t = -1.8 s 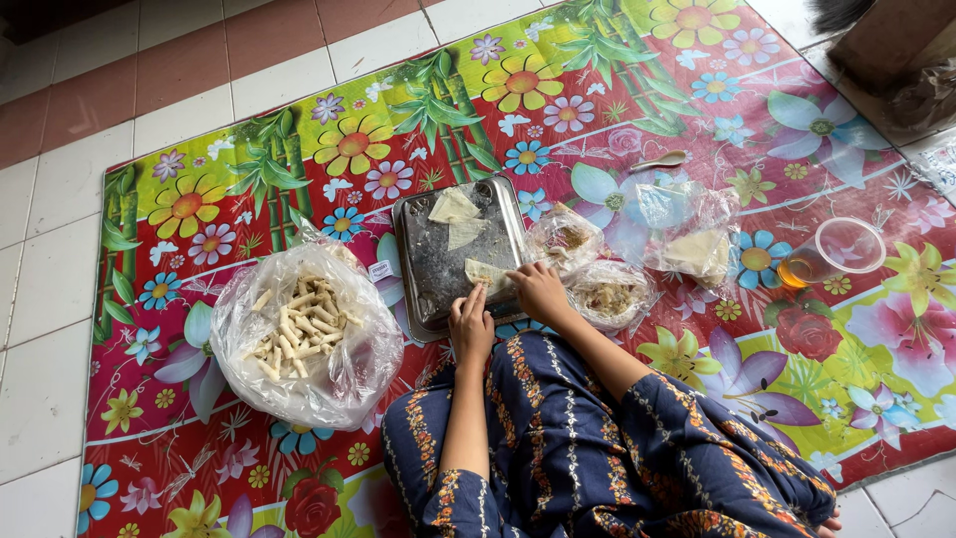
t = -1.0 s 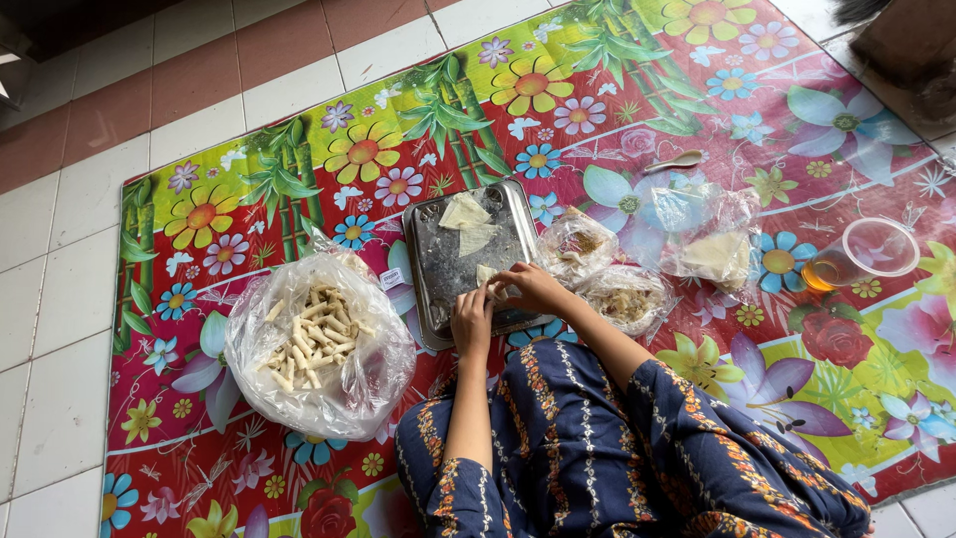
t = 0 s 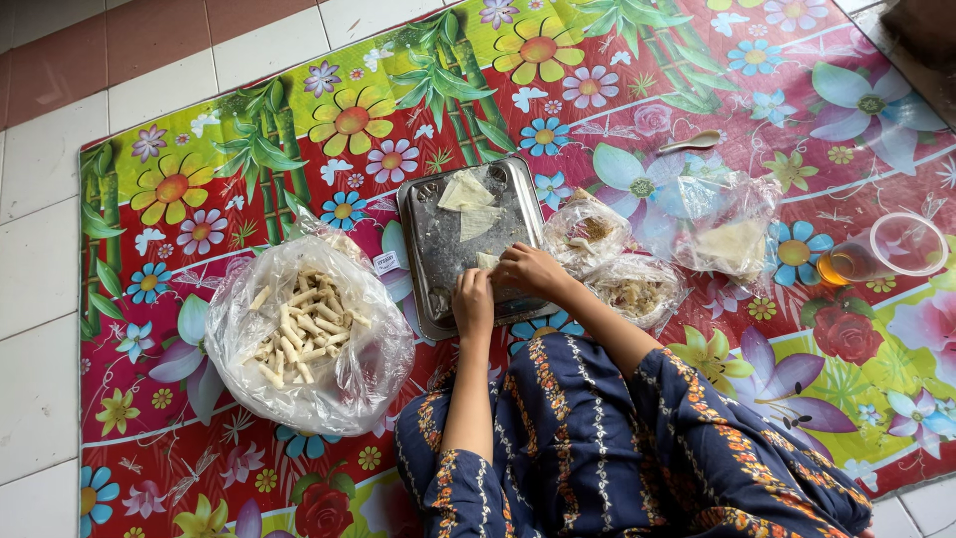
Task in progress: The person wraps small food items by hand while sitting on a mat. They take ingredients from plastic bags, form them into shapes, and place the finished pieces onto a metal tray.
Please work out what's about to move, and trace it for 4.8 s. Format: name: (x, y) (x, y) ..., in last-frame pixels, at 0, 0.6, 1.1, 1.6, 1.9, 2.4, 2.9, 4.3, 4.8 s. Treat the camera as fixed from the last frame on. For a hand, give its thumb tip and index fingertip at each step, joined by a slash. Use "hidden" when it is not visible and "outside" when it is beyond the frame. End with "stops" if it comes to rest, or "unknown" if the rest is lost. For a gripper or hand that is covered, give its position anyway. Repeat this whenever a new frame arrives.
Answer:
left hand: (488, 276)/(487, 272) (485, 274)/(484, 269) (491, 274)/(487, 271) (489, 272)/(485, 266) (486, 271)/(484, 270) (486, 275)/(486, 272) (486, 275)/(484, 274) (482, 281)/(478, 262) (479, 268)/(469, 257)
right hand: (500, 282)/(498, 272) (494, 273)/(495, 266) (496, 263)/(498, 265) (494, 270)/(495, 265) (487, 271)/(495, 263) (493, 274)/(493, 268) (492, 278)/(494, 268) (490, 271)/(487, 259) (489, 264)/(487, 262)

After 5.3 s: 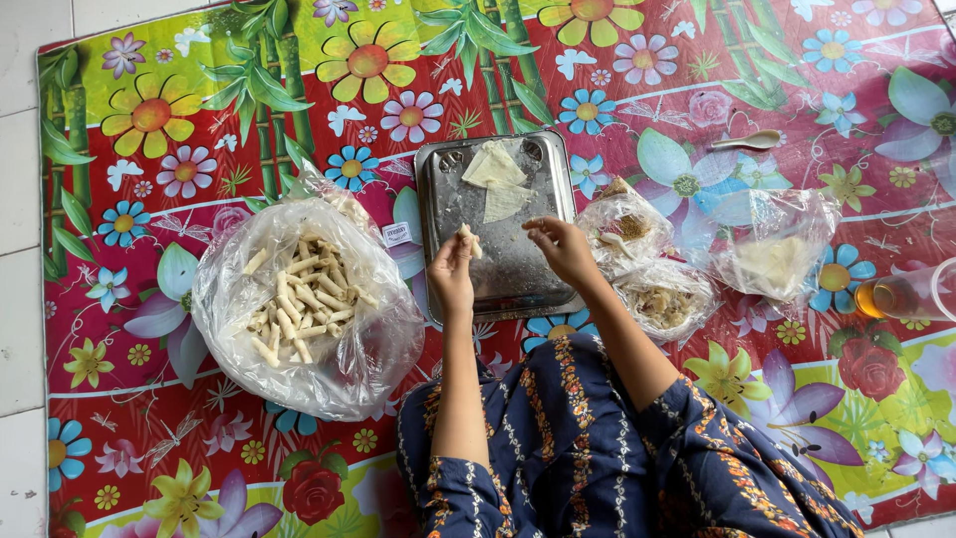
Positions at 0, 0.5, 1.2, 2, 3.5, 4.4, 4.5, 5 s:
triangular pastry wrapper: (472, 241) (480, 239) (494, 243) (338, 284) hidden hidden hidden hidden
triangular pastry wrapper: (505, 203) (505, 203) (505, 203) (505, 203) (506, 194) (510, 267) (511, 265) (526, 256)
triangular pastry wrapper: (493, 166) (493, 166) (493, 166) (493, 166) (500, 162) (496, 221) stops
small filling spoon: hidden hidden hidden hidden (631, 227) (651, 214) (649, 214) (643, 217)
left hand: (469, 242)/(468, 230) (481, 248)/(477, 238) (494, 251)/(491, 240) (346, 280)/(338, 279) (484, 174)/(475, 172) (490, 242)/(481, 240) (492, 241)/(485, 240) (509, 235)/(503, 220)
right hand: (529, 234)/(523, 225) (521, 284)/(489, 233) (527, 277)/(504, 227) (594, 235)/(584, 224) (643, 216)/(644, 208) (686, 205)/(679, 203) (684, 206)/(677, 205) (669, 216)/(660, 212)

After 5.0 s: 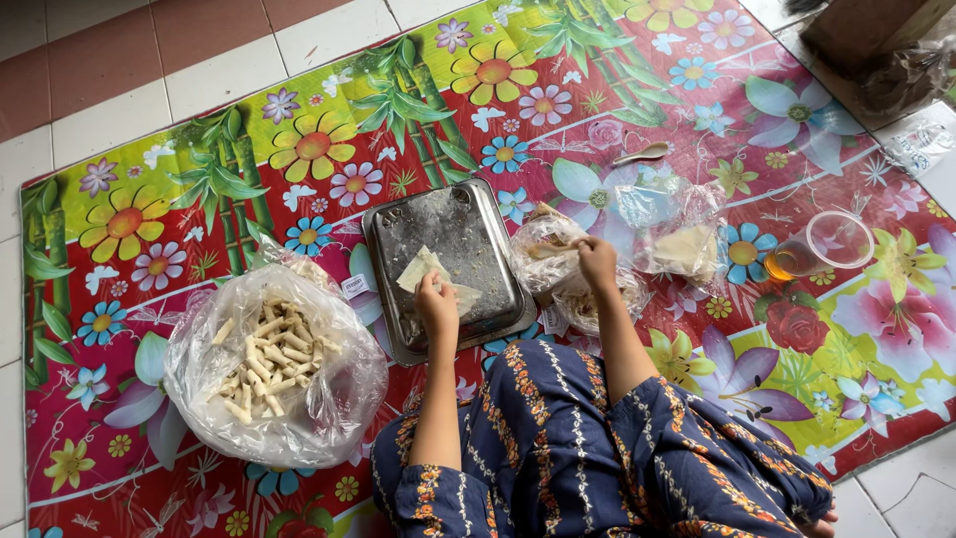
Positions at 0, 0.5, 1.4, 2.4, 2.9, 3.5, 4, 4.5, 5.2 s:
small filling spoon: (559, 247) (561, 243) (464, 298) (544, 261) (551, 254) stops
left hand: (442, 281)/(434, 269) (443, 291)/(431, 280) (444, 315)/(440, 316) (460, 315)/(454, 309) (458, 319)/(456, 306) (450, 312)/(446, 301) (444, 301)/(440, 295) stops
right hand: (581, 242)/(573, 240) (592, 242)/(584, 242) (493, 294)/(481, 289) (507, 289)/(504, 278) (471, 309)/(460, 302) (452, 302)/(453, 297) (455, 307)/(456, 299) (452, 304)/(452, 293) (452, 290)/(448, 283)

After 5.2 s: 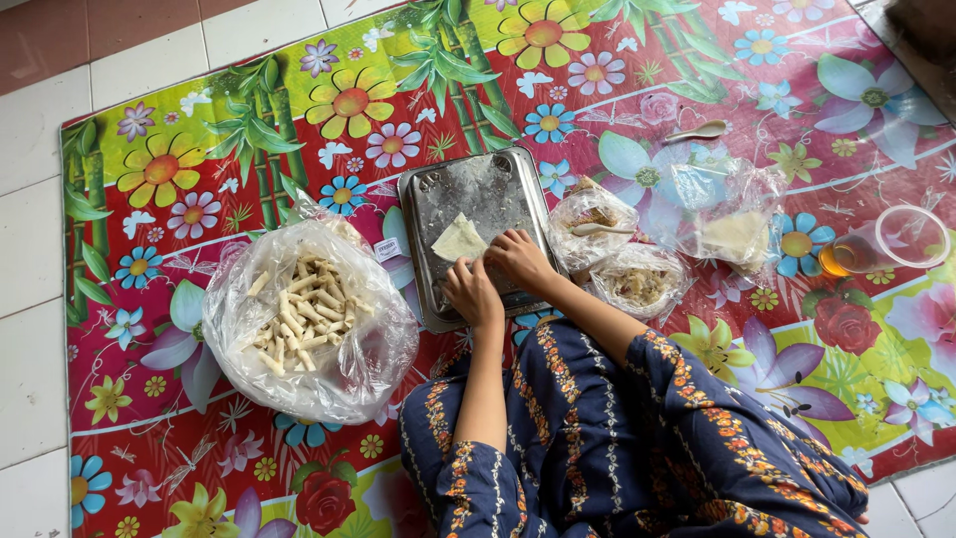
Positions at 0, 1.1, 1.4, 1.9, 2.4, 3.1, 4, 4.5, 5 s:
triangular pastry wrapper: hidden (487, 247) (479, 241) (324, 314) hidden hidden hidden hidden hidden
triangular pastry wrapper: (459, 239) (459, 239) (459, 239) (459, 239) (469, 248) (507, 266) (507, 270) (511, 268) (516, 265)
small filling spoon: (597, 229) (597, 229) (595, 234) (610, 229) (599, 240) (615, 234) (544, 260) (531, 273) (596, 254)
left hand: (480, 268)/(478, 262) (487, 258)/(477, 245) (482, 255)/(475, 247) (381, 285)/(374, 282) (490, 282)/(483, 266) (513, 284)/(505, 268) (494, 293)/(480, 284) (490, 292)/(484, 285) (509, 287)/(511, 271)
right hand: (491, 262)/(487, 255) (528, 226)/(523, 204) (614, 259)/(621, 240) (612, 243)/(620, 234) (614, 235)/(613, 232) (638, 235)/(636, 230) (579, 268)/(569, 258) (561, 284)/(552, 274) (600, 264)/(605, 251)

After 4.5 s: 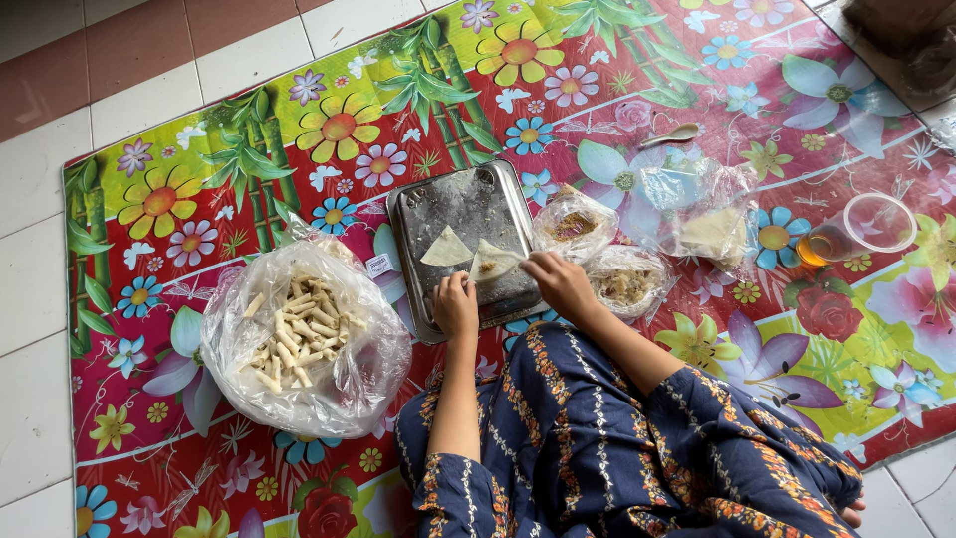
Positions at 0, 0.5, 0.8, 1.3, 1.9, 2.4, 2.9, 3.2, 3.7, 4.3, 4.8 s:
triangular pastry wrapper: (493, 262) (497, 258) (496, 257) (487, 250) (486, 254) (487, 252) (487, 251) (487, 252) (488, 247) (491, 242) (401, 241)
small filling spoon: (505, 259) (567, 239) stops
left hand: (471, 283)/(465, 277) (489, 277)/(490, 261) (489, 277)/(492, 265) (487, 270)/(485, 262) (482, 265)/(482, 260) (482, 266)/(483, 257) (482, 261)/(482, 253) (482, 260)/(482, 254) (481, 258)/(480, 251) (486, 257)/(478, 241) (401, 253)/(397, 248)
right hand: (537, 269)/(527, 260) (574, 249)/(578, 237) (525, 270)/(521, 253) (507, 273)/(495, 259) (494, 267)/(495, 262) (496, 264)/(493, 259) (495, 263)/(490, 255) (495, 262)/(490, 252) (494, 257)/(490, 249) (504, 253)/(485, 236) (573, 236)/(562, 226)

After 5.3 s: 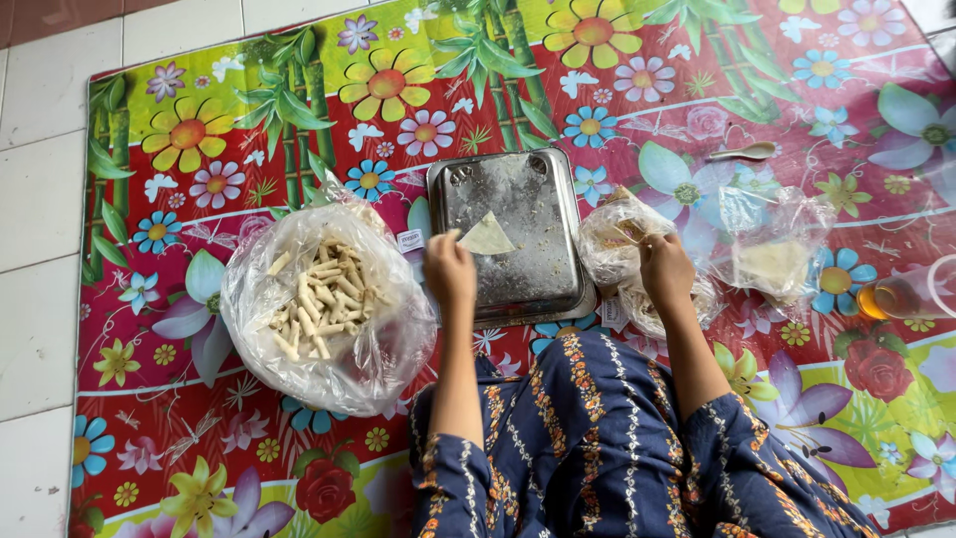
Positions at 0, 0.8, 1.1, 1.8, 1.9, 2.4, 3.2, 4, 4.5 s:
triangular pastry wrapper: (487, 236) (508, 237) (504, 269) (513, 274) (513, 273) (518, 279) (519, 278) (518, 272) (512, 264)
small filling spoon: (630, 233) (643, 237) (640, 236) (530, 274) (531, 272) (538, 270) (642, 245) (656, 243) (656, 243)
left hand: (457, 246)/(455, 235) (500, 246)/(492, 231) (490, 273)/(474, 262) (495, 280)/(482, 275) (493, 280)/(481, 275) (489, 276)/(487, 268) (510, 285)/(510, 277) (510, 290)/(512, 273) (506, 264)/(503, 261)
right hand: (644, 244)/(647, 243) (669, 239)/(669, 237) (670, 245)/(669, 242) (556, 273)/(556, 266) (557, 273)/(558, 268) (565, 275)/(565, 269) (648, 262)/(658, 240) (530, 265)/(523, 259) (516, 266)/(516, 262)

